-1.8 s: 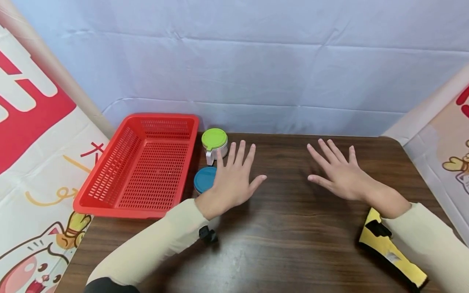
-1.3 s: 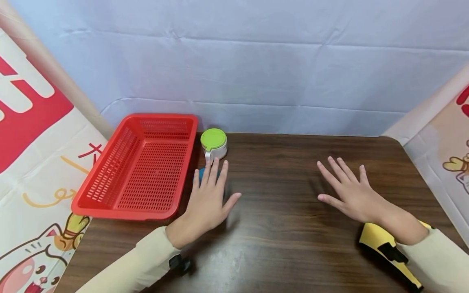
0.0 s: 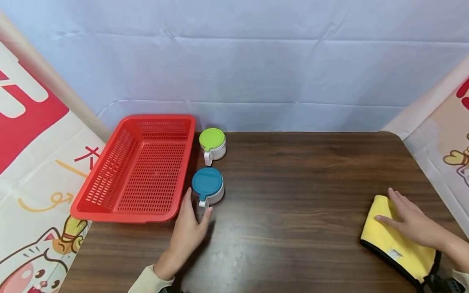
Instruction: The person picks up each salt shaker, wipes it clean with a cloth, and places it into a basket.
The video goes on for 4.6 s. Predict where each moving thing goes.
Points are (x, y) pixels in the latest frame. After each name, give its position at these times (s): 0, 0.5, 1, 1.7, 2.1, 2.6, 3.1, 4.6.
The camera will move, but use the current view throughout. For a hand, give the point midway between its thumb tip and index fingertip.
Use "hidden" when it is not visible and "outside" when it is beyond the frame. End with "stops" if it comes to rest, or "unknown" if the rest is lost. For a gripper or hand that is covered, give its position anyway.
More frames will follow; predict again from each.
salt shaker with blue lid: (209, 186) (209, 186) (209, 184) (211, 183) (212, 182) (214, 182) (216, 182) (232, 177)
yellow cloth with black trim: (396, 243) (396, 243) (396, 243) (396, 243) (396, 243) (396, 243) (396, 239) (384, 229)
left hand: (206, 198) (207, 199) (205, 198) (204, 194) (205, 195) (205, 194) (206, 193) (220, 184)

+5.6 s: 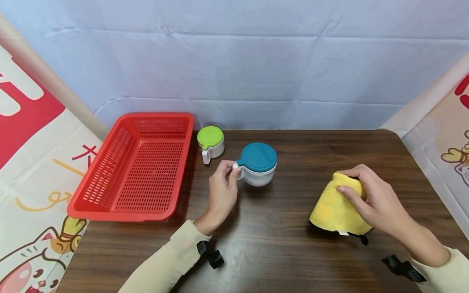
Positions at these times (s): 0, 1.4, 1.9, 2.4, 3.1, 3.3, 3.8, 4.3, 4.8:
salt shaker with blue lid: (259, 164) (284, 157) (287, 154) (288, 154) (286, 153) (284, 152) stops
yellow cloth with black trim: (341, 208) (293, 194) (292, 191) (292, 190) (293, 190) (296, 190) (303, 190) (311, 189) (320, 180)
left hand: (245, 168) (268, 161) (271, 160) (270, 161) (268, 158) (267, 157) (264, 156) stops
right hand: (341, 179) (285, 172) (280, 168) (282, 168) (285, 166) (287, 166) (294, 166) (303, 163) (312, 153)

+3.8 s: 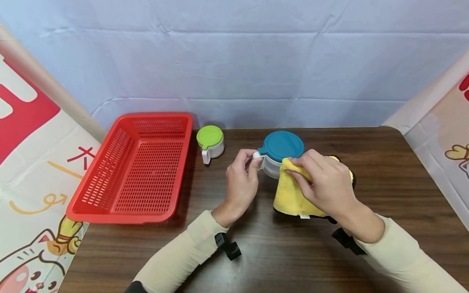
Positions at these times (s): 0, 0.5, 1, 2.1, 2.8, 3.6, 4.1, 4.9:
salt shaker with blue lid: (283, 152) (282, 153) (283, 154) (285, 158) (283, 156) (285, 153) (288, 148) (291, 147)
yellow cloth with black trim: (306, 190) (314, 189) (322, 179) (328, 168) (336, 173) (307, 192) (292, 187) (291, 186)
right hand: (296, 165) (305, 163) (314, 152) (318, 140) (331, 143) (302, 167) (279, 163) (281, 163)

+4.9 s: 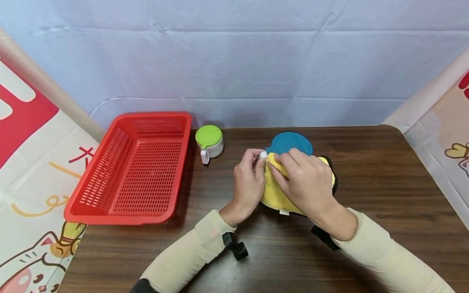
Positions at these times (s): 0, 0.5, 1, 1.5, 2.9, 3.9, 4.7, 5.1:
salt shaker with blue lid: (291, 146) (290, 149) (286, 150) (284, 152) stops
yellow cloth with black trim: (292, 186) (294, 189) (302, 190) (308, 190) (324, 174) (324, 167) (335, 172) (326, 184)
right hand: (281, 163) (286, 164) (291, 163) (300, 162) (316, 147) (315, 141) (329, 141) (322, 151)

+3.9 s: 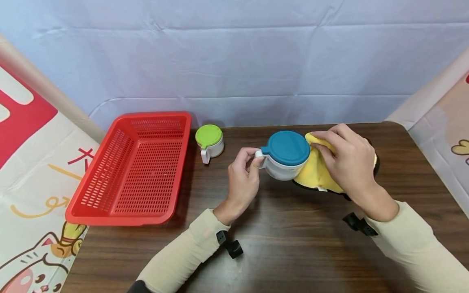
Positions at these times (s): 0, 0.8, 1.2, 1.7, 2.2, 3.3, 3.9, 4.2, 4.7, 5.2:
yellow cloth with black trim: (326, 166) (337, 171) (328, 184) (297, 193) (288, 186) (290, 186) (295, 190) (301, 191) (309, 190) (321, 186)
right hand: (317, 139) (331, 140) (323, 150) (286, 168) (272, 160) (277, 158) (282, 162) (288, 165) (304, 161) (311, 157)

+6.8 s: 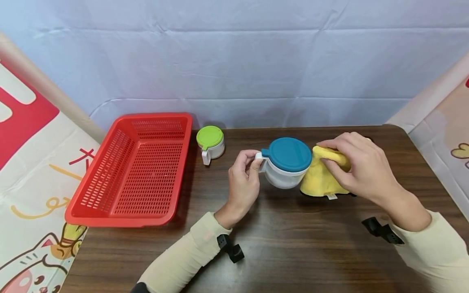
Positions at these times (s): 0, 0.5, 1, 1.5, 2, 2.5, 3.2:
yellow cloth with black trim: (328, 173) (327, 169) (327, 158) (322, 146) (312, 135) (311, 117) (316, 119)
right hand: (324, 153) (323, 151) (318, 140) (304, 137) (294, 135) (279, 142) (286, 141)

